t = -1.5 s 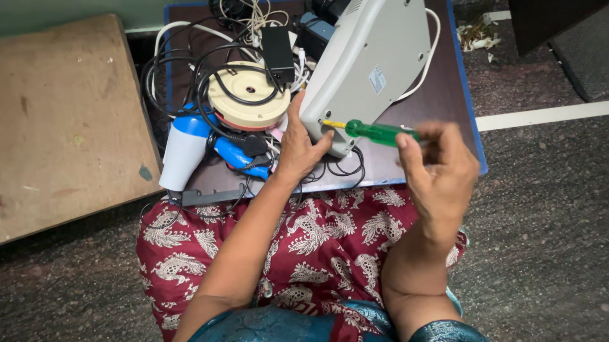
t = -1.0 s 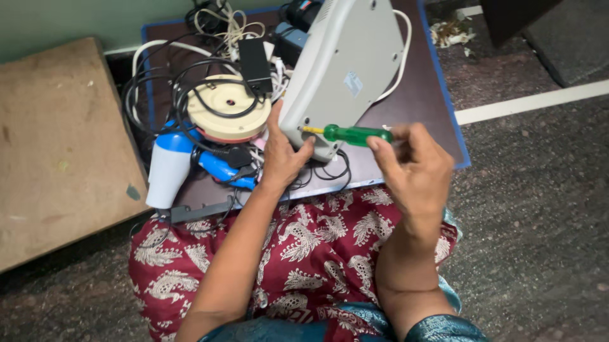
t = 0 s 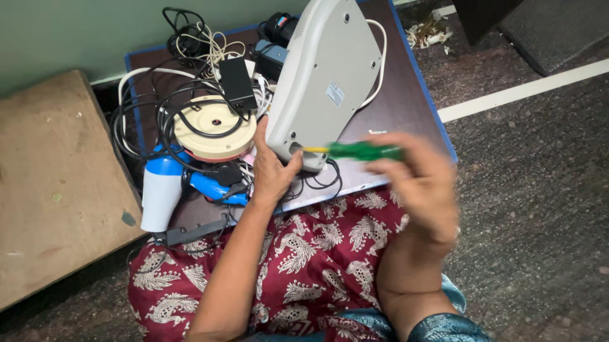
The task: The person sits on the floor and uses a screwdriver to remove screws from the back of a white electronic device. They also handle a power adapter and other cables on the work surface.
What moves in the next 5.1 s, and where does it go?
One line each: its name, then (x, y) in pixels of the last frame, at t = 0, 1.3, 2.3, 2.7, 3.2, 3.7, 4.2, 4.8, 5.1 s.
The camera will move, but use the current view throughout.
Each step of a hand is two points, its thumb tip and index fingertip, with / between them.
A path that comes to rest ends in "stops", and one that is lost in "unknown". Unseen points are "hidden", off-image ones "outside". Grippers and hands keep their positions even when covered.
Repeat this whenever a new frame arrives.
green-handled screwdriver: (352, 151) (429, 18) (411, 22) (413, 24) (423, 71) (385, 86) (375, 80) (378, 85) (372, 87)
right hand: (379, 162)/(377, 141) (461, 30)/(469, 17) (440, 35)/(440, 31) (436, 40)/(447, 20) (466, 76)/(470, 62) (419, 92)/(426, 74) (410, 84)/(422, 59) (401, 90)/(415, 66) (394, 95)/(402, 82)

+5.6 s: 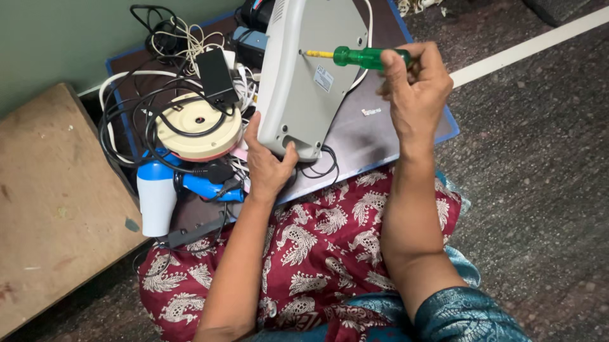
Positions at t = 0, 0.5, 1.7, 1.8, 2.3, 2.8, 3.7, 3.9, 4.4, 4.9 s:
green-handled screwdriver: (358, 57) (360, 55) (355, 51) (356, 53) (357, 54) (357, 44) (350, 57) (351, 51) (358, 58) (416, 127)
white-grey electronic device: (311, 66) (313, 69) (314, 73) (313, 73) (312, 74) (311, 73) (309, 76) (308, 74) (315, 76) (304, 78)
right hand: (389, 51)/(394, 45) (388, 51)/(395, 37) (383, 66)/(395, 45) (378, 51)/(396, 41) (390, 53)/(405, 39) (389, 56)/(400, 34) (376, 59)/(386, 43) (380, 60)/(391, 43) (384, 60)/(392, 48) (460, 121)/(464, 111)

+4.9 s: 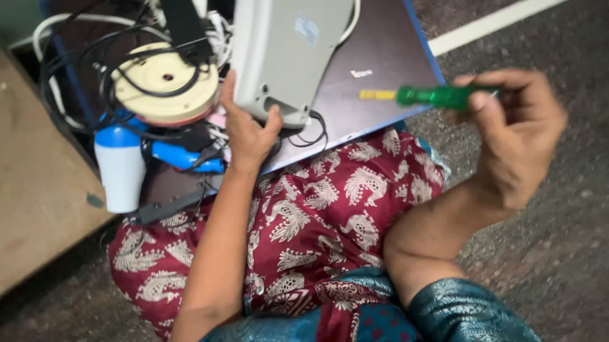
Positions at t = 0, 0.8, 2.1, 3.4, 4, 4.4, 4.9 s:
green-handled screwdriver: (426, 97) (354, 116) (355, 114) hidden (396, 19) outside outside
right hand: (478, 91)/(484, 79) (372, 110)/(381, 107) (380, 110)/(385, 81) outside outside outside outside

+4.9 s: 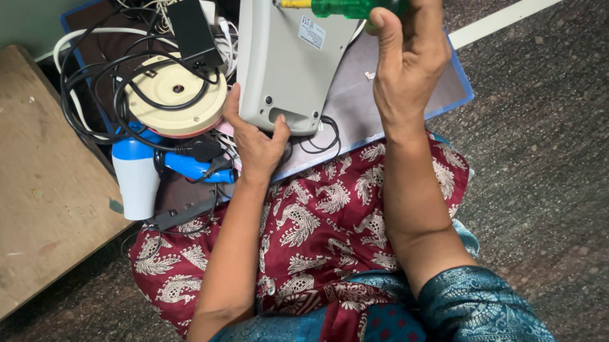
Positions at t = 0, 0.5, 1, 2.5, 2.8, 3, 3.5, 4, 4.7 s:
green-handled screwdriver: (343, 5) (342, 6) (337, 4) (332, 22) (331, 16) (332, 16) (334, 25) (412, 44) (402, 35)
right hand: (379, 6)/outside (383, 6)/outside (380, 12)/outside (379, 16)/outside (361, 31)/(376, 10) (356, 37)/(374, 1) (368, 24)/(377, 24) (452, 29)/(455, 19) (439, 21)/(442, 7)

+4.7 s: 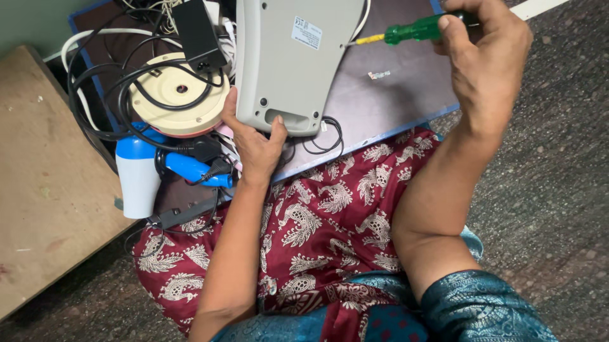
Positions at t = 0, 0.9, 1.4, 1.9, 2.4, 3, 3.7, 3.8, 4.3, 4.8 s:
green-handled screwdriver: (409, 32) (392, 52) (394, 43) (391, 55) (390, 56) (393, 41) (393, 42) (392, 44) (400, 43) (408, 22)
right hand: (447, 18)/(450, 4) (423, 37)/(419, 30) (432, 23)/(436, 42) (437, 19)/(439, 25) (400, 60)/(411, 32) (425, 27)/(428, 34) (420, 42)/(429, 27) (423, 28)/(434, 33) (433, 34)/(431, 30) outside

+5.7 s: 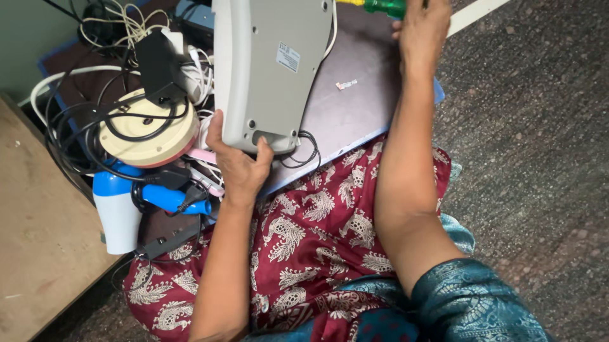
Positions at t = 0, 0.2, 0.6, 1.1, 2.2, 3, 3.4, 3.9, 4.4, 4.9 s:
green-handled screwdriver: (376, 4) (382, 2) (383, 7) (380, 4) outside outside outside outside outside outside

